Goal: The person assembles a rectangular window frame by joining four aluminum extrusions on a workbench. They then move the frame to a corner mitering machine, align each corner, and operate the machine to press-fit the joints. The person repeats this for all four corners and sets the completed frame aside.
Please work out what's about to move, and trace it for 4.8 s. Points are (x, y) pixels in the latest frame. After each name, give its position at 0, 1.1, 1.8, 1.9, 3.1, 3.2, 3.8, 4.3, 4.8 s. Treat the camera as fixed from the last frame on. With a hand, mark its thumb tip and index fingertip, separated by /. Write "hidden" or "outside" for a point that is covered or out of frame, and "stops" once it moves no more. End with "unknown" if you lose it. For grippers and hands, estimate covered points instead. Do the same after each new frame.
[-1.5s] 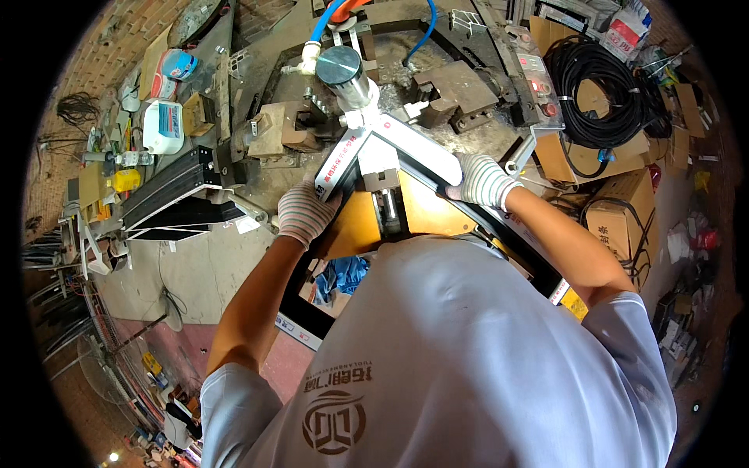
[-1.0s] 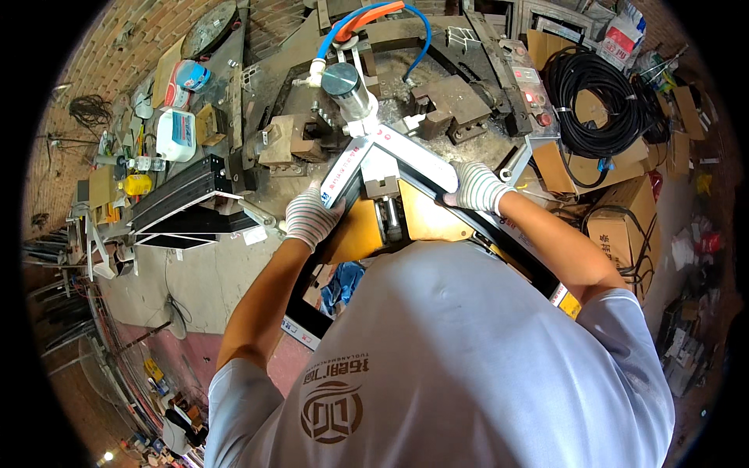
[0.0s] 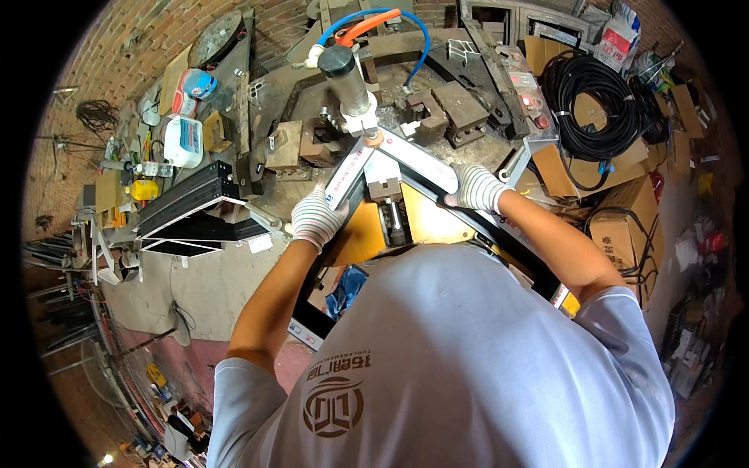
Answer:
rectangular aluminum window frame with white printed film: (404, 154) (405, 154) (402, 156) (402, 157) (368, 151) (368, 153) (400, 164) (455, 168) (469, 182)
left hand: (346, 203)/(324, 195) (347, 202)/(324, 196) (345, 195)/(325, 184) (343, 193)/(325, 182) (314, 340)/(291, 346) (328, 345)/(315, 350) (320, 342)/(321, 341) (296, 278)/(306, 274) (305, 223)/(309, 233)
right hand: (446, 202)/(453, 177) (447, 201)/(454, 174) (445, 203)/(456, 180) (445, 203)/(456, 180) (435, 195)/(450, 174) (435, 190)/(452, 173) (485, 215)/(498, 203) (552, 251)/(550, 248) (533, 282)/(534, 282)

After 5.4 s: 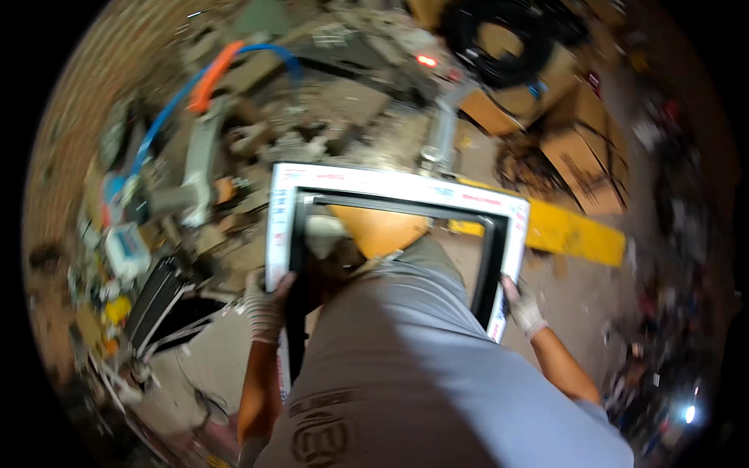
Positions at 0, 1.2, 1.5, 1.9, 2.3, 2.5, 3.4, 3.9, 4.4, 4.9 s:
rectangular aluminum window frame with white printed film: (398, 191) (444, 186) (400, 201) (379, 204) (355, 203) (346, 200) (368, 195) (372, 195) (316, 202) (296, 195)
left hand: (291, 275)/(273, 272) (278, 291)/(259, 283) (296, 287)/(272, 288) (287, 293)/(269, 293) (289, 286)/(271, 285) (284, 285)/(261, 281) (294, 340)/(247, 323) (295, 340)/(247, 323) (285, 260)/(252, 242) (288, 233)/(267, 224)
right hand: (503, 279)/(502, 280) (537, 272)/(529, 271) (511, 291)/(505, 296) (510, 296)/(503, 305) (501, 291)/(496, 300) (495, 286)/(494, 290) (489, 275)/(491, 283) (491, 273)/(495, 287) (333, 221)/(338, 182) (297, 206)/(317, 181)

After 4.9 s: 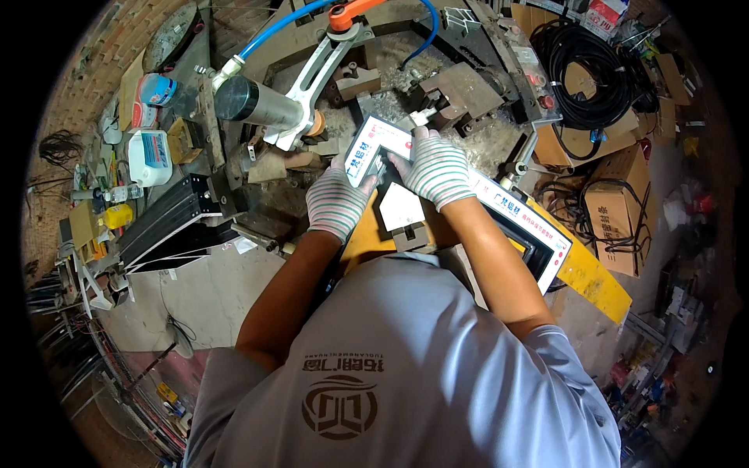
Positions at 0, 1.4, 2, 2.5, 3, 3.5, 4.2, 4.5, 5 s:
rectangular aluminum window frame with white printed film: (396, 145) (426, 156) (426, 163) (419, 170) (414, 161) (415, 160) (413, 163) stops
swivel clamp arm with pneumatic cylinder: (294, 110) (294, 110) (373, 111) (380, 118) stops
left hand: (373, 180)/(348, 163) (296, 140)/(251, 123) (398, 140)/(368, 101) (362, 205)/(329, 186) (365, 207)/(331, 197) (365, 205)/(329, 197) (355, 211)/(331, 201) (356, 214)/(330, 204) (354, 216)/(330, 208)
right hand: (394, 156)/(422, 141) (451, 184)/(472, 144) (442, 188)/(464, 153) (429, 193)/(462, 171) (422, 181)/(457, 163) (428, 177)/(452, 161) (432, 151)/(446, 152) (432, 154)/(444, 155) (431, 156)/(442, 158)

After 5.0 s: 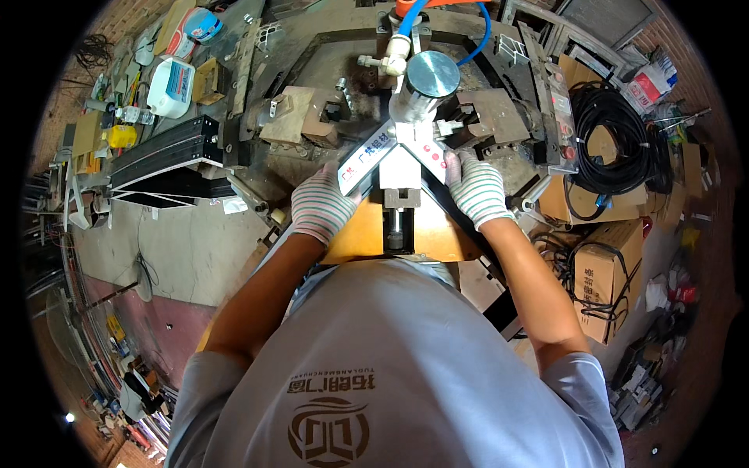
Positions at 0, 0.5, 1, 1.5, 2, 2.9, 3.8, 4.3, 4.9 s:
rectangular aluminum window frame with white printed film: (426, 159) (429, 158) (429, 159) (431, 158) (419, 168) (419, 169) (430, 171) (415, 149) (403, 135)
swivel clamp arm with pneumatic cylinder: (419, 95) (419, 95) (419, 95) (419, 95) (419, 95) (419, 95) (419, 95) (335, 81) (326, 72)
left hand: (355, 190)/(333, 175) (357, 188)/(338, 175) (358, 190)/(338, 175) (360, 192)/(339, 176) (353, 208)/(333, 183) (353, 210)/(332, 190) (389, 150)/(351, 122) (316, 100)/(277, 93) (270, 351)/(270, 355)
right hand: (449, 154)/(459, 161) (452, 155)/(461, 161) (453, 156)/(463, 165) (455, 152)/(464, 164) (447, 169)/(457, 177) (448, 170)/(457, 176) (460, 226)/(483, 196) (462, 219)/(485, 193) (462, 207)/(488, 182)

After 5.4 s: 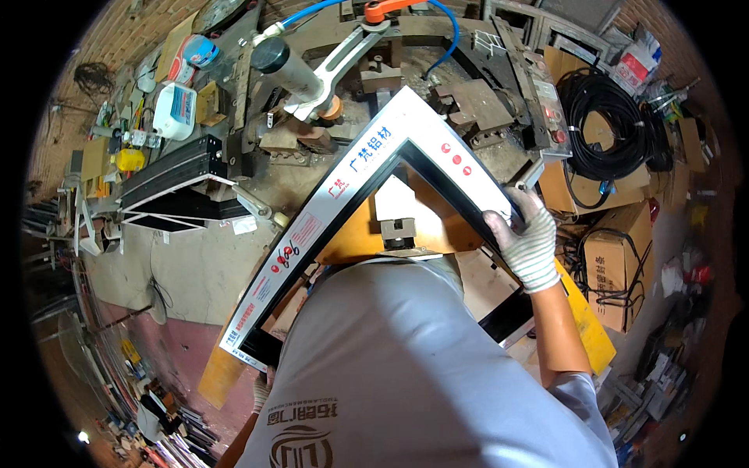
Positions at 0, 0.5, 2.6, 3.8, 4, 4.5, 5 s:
rectangular aluminum window frame with white printed film: (392, 135) (399, 249) (468, 193) (383, 135) stops
left hand: (273, 368)/(276, 369) (241, 322)/(239, 321) (305, 274)/(270, 226) (381, 150)/(347, 153) stops
right hand: (485, 216)/(506, 192) (549, 312)/(553, 306) (546, 310)/(542, 322) (395, 157)/(422, 142) (396, 157)/(422, 143) (392, 157)/(419, 144) (399, 156)/(424, 143)

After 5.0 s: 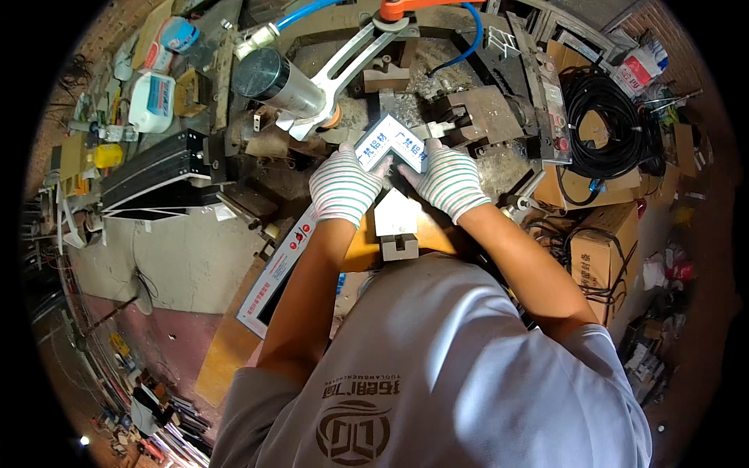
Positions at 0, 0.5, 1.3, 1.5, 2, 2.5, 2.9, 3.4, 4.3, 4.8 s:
rectangular aluminum window frame with white printed film: (390, 143) (395, 148) (392, 162) (391, 156) (394, 149) (395, 148) (396, 150) (396, 150) (405, 148) (405, 146)
swivel clamp arm with pneumatic cylinder: (310, 97) (314, 89) (400, 112) stops
left hand: (388, 163)/(350, 161) (322, 119)/(296, 75) (357, 216)/(322, 194) (350, 213)/(312, 196) (350, 209)/(310, 198) (349, 214)/(315, 202) stops
right hand: (406, 171)/(434, 157) (445, 206)/(470, 193) (454, 219)/(476, 194) (452, 215)/(475, 193) (453, 214)/(476, 194) (454, 217)/(477, 194) (453, 219)/(477, 195) (452, 220)/(477, 190) (457, 216)/(478, 193) (457, 215)/(479, 191)

